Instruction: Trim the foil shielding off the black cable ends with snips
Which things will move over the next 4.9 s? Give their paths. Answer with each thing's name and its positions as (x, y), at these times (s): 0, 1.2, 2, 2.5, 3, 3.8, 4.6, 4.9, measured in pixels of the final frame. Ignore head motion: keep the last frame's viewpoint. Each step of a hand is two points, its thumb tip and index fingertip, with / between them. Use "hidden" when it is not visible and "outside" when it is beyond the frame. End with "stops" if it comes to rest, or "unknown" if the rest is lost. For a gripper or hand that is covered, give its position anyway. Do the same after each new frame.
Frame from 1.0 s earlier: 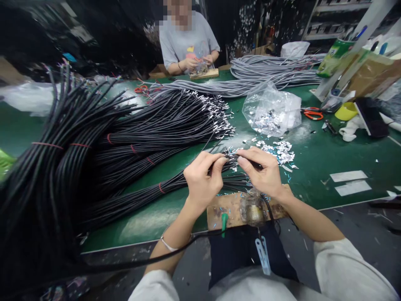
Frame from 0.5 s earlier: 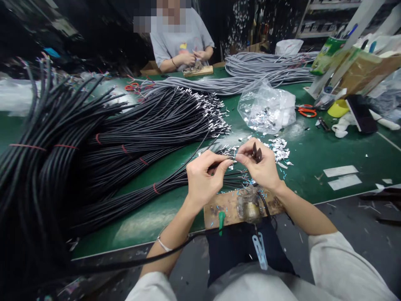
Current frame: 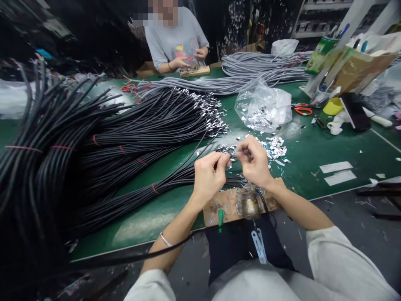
black thread snips: (247, 154) (253, 151) (265, 134) (251, 143) (268, 137) (250, 149) (250, 156) (249, 158)
black cable with foil-shielded end: (222, 162) (224, 159) (220, 162) (222, 159) (219, 160) (216, 152) stops
left hand: (228, 155)/(230, 166) (230, 156)/(232, 162) (229, 157)/(228, 163) (229, 155)/(228, 160) (226, 153)/(228, 164) (220, 151)/(227, 139) (220, 155)/(225, 150) (220, 155)/(224, 151)
right hand: (236, 152)/(239, 156) (233, 149)/(240, 154) (251, 134)/(253, 140) (234, 150)/(237, 152) (254, 132)/(252, 141) (232, 151)/(229, 151) (233, 153)/(223, 150) (233, 154)/(223, 150)

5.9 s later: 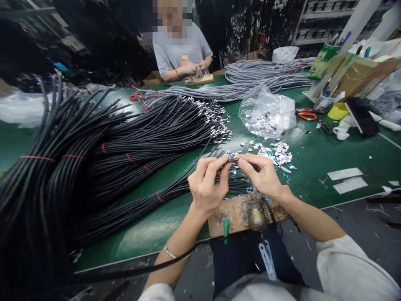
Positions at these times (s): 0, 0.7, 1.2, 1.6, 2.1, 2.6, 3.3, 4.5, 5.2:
black thread snips: (254, 167) (258, 163) (252, 152) (248, 154) (258, 152) (260, 152) (257, 153) (255, 159) (257, 163)
left hand: (226, 165)/(227, 159) (226, 159)/(228, 168) (235, 164)/(235, 166) (230, 159)/(230, 175) (227, 158)/(229, 172) (232, 162)/(235, 173) (234, 163)/(236, 171) (231, 162)/(231, 167) (230, 162)/(233, 173)
right hand: (238, 162)/(228, 159) (240, 160)/(237, 157) (239, 161)/(240, 164) (234, 160)/(237, 164) (244, 150)/(243, 155) (242, 154)/(241, 161) (240, 159)/(238, 159) (240, 161)/(238, 162) (240, 160)/(237, 159)

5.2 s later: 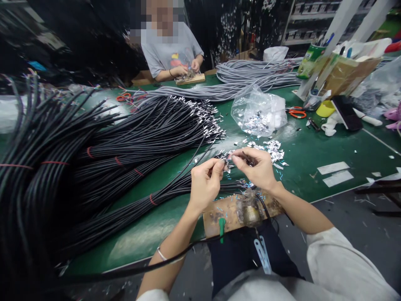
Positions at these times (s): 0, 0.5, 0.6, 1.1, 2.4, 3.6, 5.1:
black cable with foil-shielded end: (221, 165) (221, 165) (222, 165) (219, 165) (223, 164) (222, 163) (213, 164)
left hand: (223, 161)/(226, 172) (222, 160)/(225, 172) (224, 161)/(226, 173) (224, 164)/(225, 166) (228, 165)/(231, 160) (229, 163)/(231, 151) (217, 164)/(220, 157)
right hand: (233, 158)/(230, 157) (232, 162)/(229, 162) (233, 158)/(230, 160) (234, 164)/(233, 165) (237, 166)/(232, 163) (228, 163)/(232, 168) (235, 162)/(227, 145)

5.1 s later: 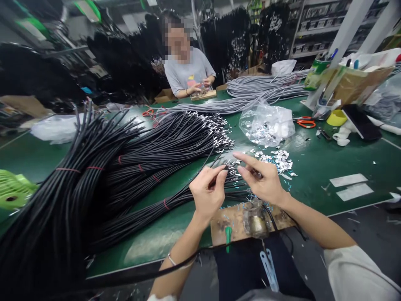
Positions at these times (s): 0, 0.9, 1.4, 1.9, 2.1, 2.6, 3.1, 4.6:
black thread snips: (254, 172) (249, 169) (250, 179) (249, 177) (252, 177) (256, 188) (256, 176) (240, 170)
black cable with foil-shielded end: (220, 172) (215, 169) (221, 175) (221, 175) (225, 175) (233, 178) (236, 177) (226, 172)
left hand: (224, 173)/(227, 167) (216, 168)/(223, 165) (224, 174)/(225, 171) (225, 174)/(227, 172) (225, 173)/(230, 181) (235, 177)/(230, 195) (239, 174)/(235, 180) (225, 170)/(221, 185)
right hand: (240, 171)/(232, 155) (234, 175)/(233, 153) (235, 176)/(227, 170) (236, 175)/(229, 169) (236, 177)/(231, 170) (244, 178)/(234, 173) (244, 175)/(243, 170) (232, 176)/(233, 163)

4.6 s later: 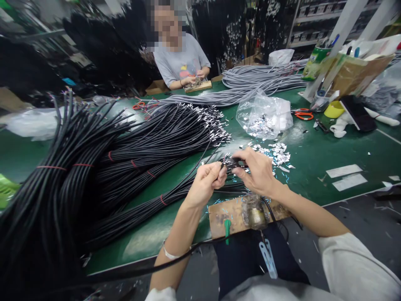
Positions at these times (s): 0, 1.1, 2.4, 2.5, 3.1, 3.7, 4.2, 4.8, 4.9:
black thread snips: (239, 164) (252, 163) (250, 168) (250, 169) (253, 169) (254, 162) (250, 155) (255, 155) (256, 153)
left hand: (223, 164)/(219, 179) (236, 171)/(231, 176) (224, 170)/(227, 165) (224, 170)/(227, 165) (222, 169)/(223, 166) (232, 172)/(233, 172) stops
right hand: (231, 170)/(231, 156) (237, 165)/(234, 167) (235, 167)/(226, 166) (235, 167)/(226, 165) (237, 165)/(230, 161) (235, 166)/(240, 167) (237, 161)/(241, 167) (234, 165)/(240, 163) (234, 165)/(240, 162)

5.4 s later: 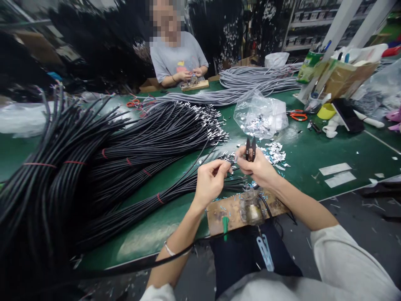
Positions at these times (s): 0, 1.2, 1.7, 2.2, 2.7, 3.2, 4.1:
black thread snips: (251, 149) (254, 148) (282, 135) (257, 157) (258, 158) (253, 165) (258, 164)
left hand: (229, 162)/(230, 174) (230, 165)/(230, 167) (228, 160)/(228, 174) (231, 162)/(233, 168) (229, 162)/(231, 166) stops
right hand: (233, 159)/(237, 162) (234, 158)/(237, 158) (257, 135)/(253, 143) (240, 156)/(235, 154) (241, 155)/(237, 153) (238, 163)/(235, 165) (238, 163)/(240, 165)

